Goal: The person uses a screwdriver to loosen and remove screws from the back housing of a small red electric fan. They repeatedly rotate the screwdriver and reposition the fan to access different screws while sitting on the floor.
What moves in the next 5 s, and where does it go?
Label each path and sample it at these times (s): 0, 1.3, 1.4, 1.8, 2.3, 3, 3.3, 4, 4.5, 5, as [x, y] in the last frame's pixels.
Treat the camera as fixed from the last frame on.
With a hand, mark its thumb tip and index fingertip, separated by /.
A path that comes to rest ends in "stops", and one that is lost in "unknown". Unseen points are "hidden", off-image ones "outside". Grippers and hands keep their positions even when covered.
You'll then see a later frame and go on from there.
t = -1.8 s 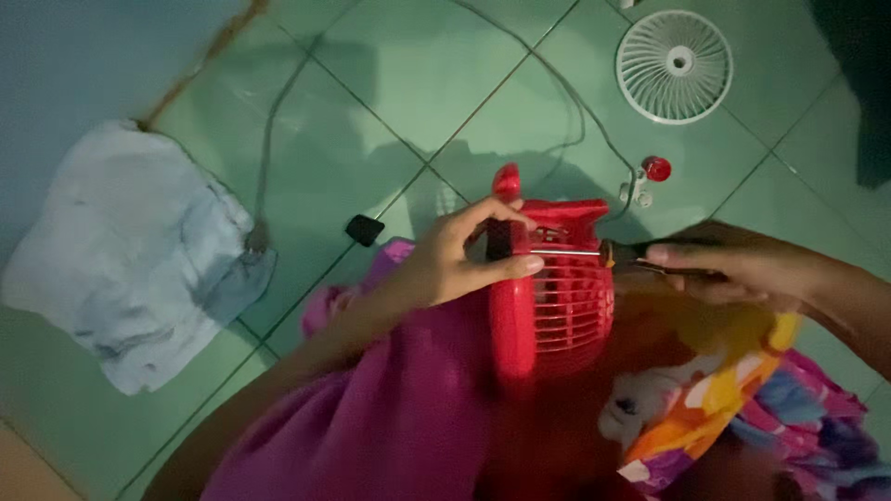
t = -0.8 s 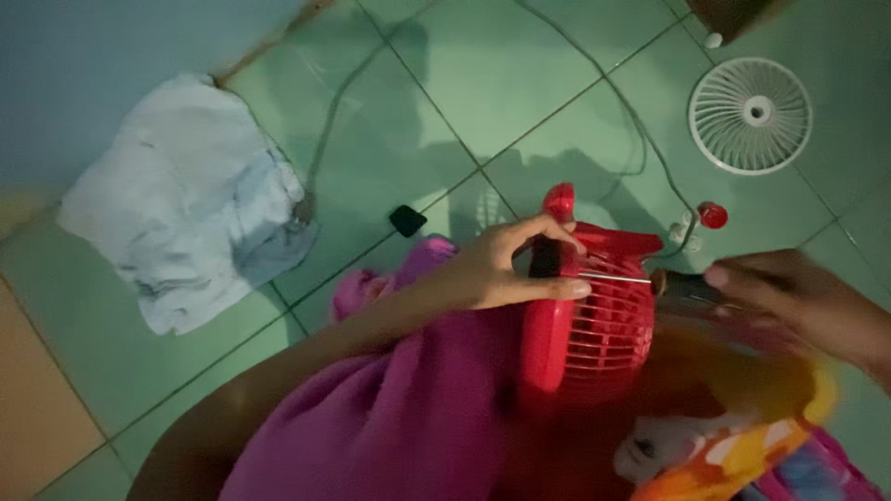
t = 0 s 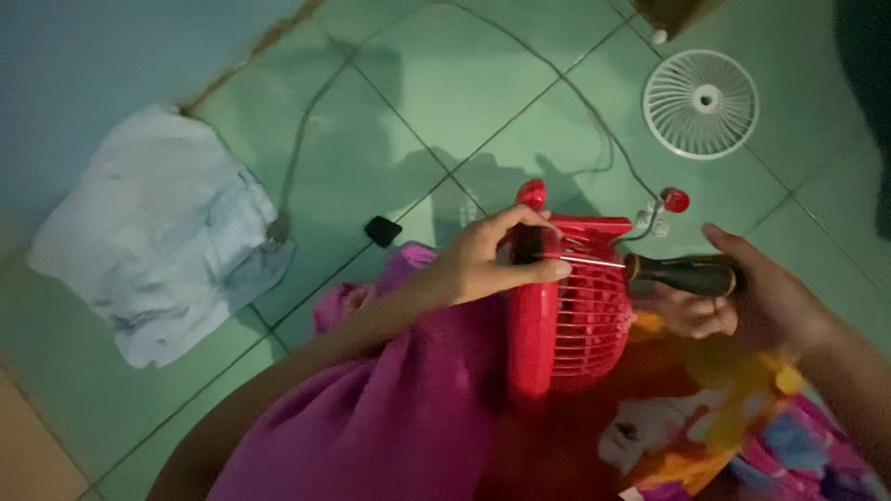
black and yellow screwdriver: [646, 269] [637, 286] [641, 272] [643, 272] [653, 272] [651, 275] [650, 286] [655, 278] [641, 287] [613, 273]
left hand: [556, 279]/[552, 242] [547, 286]/[546, 246] [547, 288]/[547, 245] [553, 291]/[553, 245] [542, 277]/[550, 239] [537, 279]/[549, 241] [541, 281]/[537, 241] [548, 288]/[548, 241] [541, 298]/[538, 249] [519, 270]/[525, 238]
right hand: [713, 244]/[677, 287] [667, 281]/[681, 296] [676, 292]/[696, 300] [671, 274]/[674, 271] [646, 306]/[669, 248] [627, 307]/[648, 273] [614, 311]/[650, 287] [655, 312]/[619, 260] [659, 305]/[689, 317] [683, 270]/[670, 259]

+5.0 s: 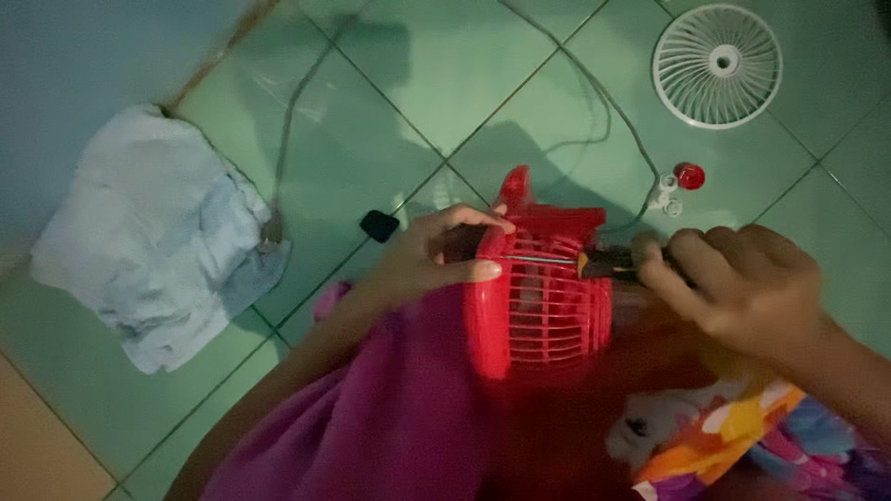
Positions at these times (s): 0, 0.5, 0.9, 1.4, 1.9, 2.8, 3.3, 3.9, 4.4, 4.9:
small red electric fan: [539, 285] [541, 286] [537, 288] [538, 284] [541, 285] [521, 234] [499, 179] [479, 173] stops
black and yellow screwdriver: [596, 264] [610, 278] [603, 261] [620, 276] [624, 275] [651, 227] [599, 208] [588, 227] [579, 242] hidden
left hand: [493, 266]/[503, 230] [500, 282]/[511, 236] [496, 270]/[506, 230] [515, 279]/[518, 230] [513, 282]/[518, 235] [563, 240]/[554, 184] [601, 231]/[582, 169] [595, 243]/[592, 182] [586, 233]/[587, 175] [583, 249]/[586, 195]
right hand: [670, 259]/[655, 248] [651, 270]/[646, 297] [663, 266]/[667, 251] [639, 275]/[647, 281] [688, 284]/[676, 294] [654, 258]/[650, 235] [582, 208]/[592, 199] [553, 226]/[560, 211] [571, 246]/[559, 212] [567, 221]/[573, 208]

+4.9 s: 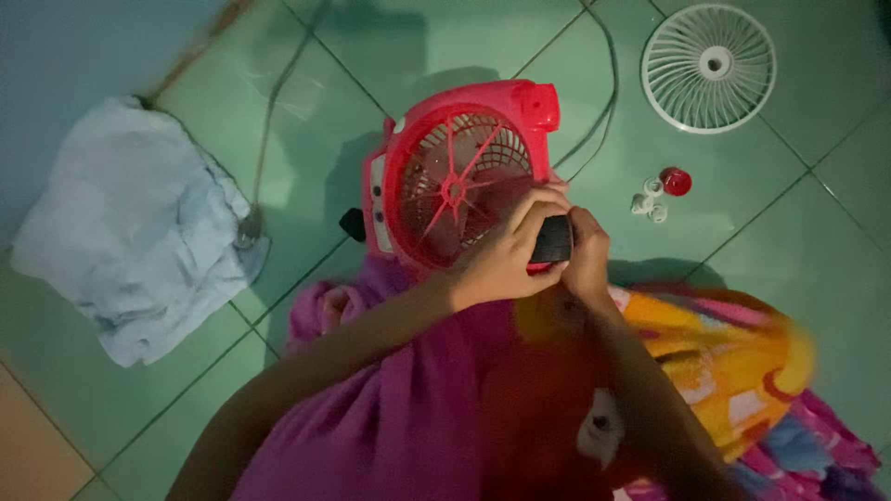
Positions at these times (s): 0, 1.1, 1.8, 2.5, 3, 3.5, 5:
left hand: [563, 268]/[565, 213] [537, 276]/[528, 212] [537, 276]/[526, 219] [548, 279]/[521, 218] [546, 275]/[524, 220] [541, 280]/[517, 230] [538, 280]/[516, 230]
right hand: [556, 233]/[563, 220] [566, 268]/[557, 210] [571, 272]/[537, 213] [558, 266]/[556, 214] [563, 266]/[556, 223] [562, 270]/[547, 223] [558, 273]/[543, 219]

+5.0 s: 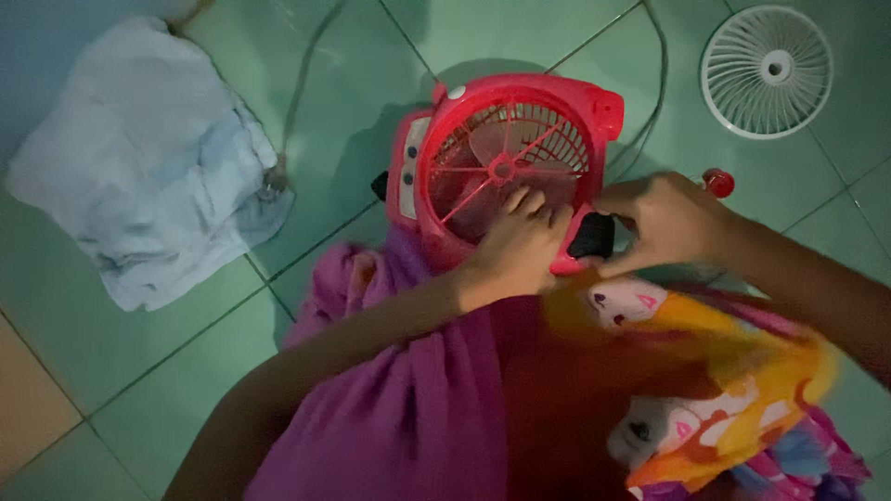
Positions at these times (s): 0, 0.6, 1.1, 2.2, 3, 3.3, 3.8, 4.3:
small red electric fan: [501, 171] [477, 168] [476, 169] [492, 182] [499, 186] [500, 180] [496, 180] [530, 203]
black and yellow screwdriver: hidden hidden [581, 290] hidden hidden hidden [591, 250] [663, 248]
left hand: [571, 275]/[558, 221] [563, 253]/[543, 213] [569, 262]/[552, 206] [578, 245]/[570, 217] [551, 299]/[557, 236] [551, 298]/[551, 239] [563, 240]/[543, 209] [546, 189]/[551, 192]
right hand: [599, 271]/[591, 214] [584, 187]/[590, 188] [598, 194]/[595, 193] [609, 233]/[590, 216] [585, 293]/[574, 241] [589, 293]/[573, 235] [582, 261]/[587, 225] [658, 275]/[676, 253]

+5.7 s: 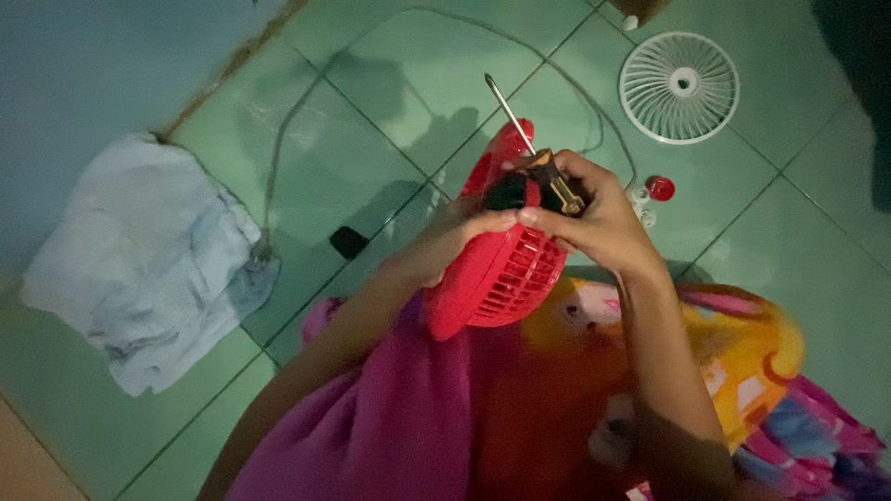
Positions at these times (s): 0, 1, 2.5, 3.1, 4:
small red electric fan: [498, 244] [477, 237] [451, 235] [455, 235] [445, 230]
black and yellow screwdriver: [539, 161] [506, 148] [546, 230] [555, 233] [525, 229]
left hand: [503, 217]/[519, 201] [482, 226]/[492, 180] [452, 255]/[435, 191] [456, 261]/[442, 193] [441, 257]/[427, 188]
right hand: [519, 215]/[522, 180] [492, 229]/[488, 161] [582, 239]/[572, 222] [591, 241]/[577, 223] [544, 250]/[550, 204]

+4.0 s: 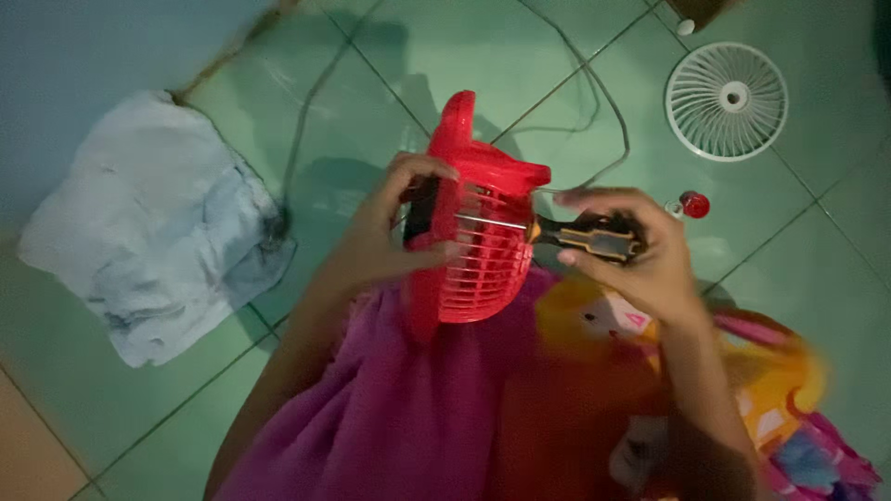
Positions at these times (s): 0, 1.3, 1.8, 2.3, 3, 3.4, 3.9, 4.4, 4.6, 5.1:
black and yellow screwdriver: [550, 232] [547, 258] [570, 265] [558, 261] [568, 258] [573, 245] [575, 284] [582, 267] [576, 271] [589, 265]
left hand: [461, 254]/[453, 181] [459, 267]/[459, 203] [475, 268]/[470, 208] [470, 274]/[467, 213] [477, 264]/[474, 208] [472, 250]/[473, 194] [471, 267]/[489, 212] [475, 264]/[486, 203] [477, 273]/[483, 210] [480, 280]/[482, 216]
right hand: [568, 256]/[580, 209] [633, 263]/[623, 223] [628, 282]/[618, 272] [576, 294]/[606, 242] [596, 266]/[604, 246] [638, 236]/[622, 223] [608, 274]/[591, 290] [616, 266]/[611, 273] [584, 280]/[613, 255] [635, 252]/[610, 282]

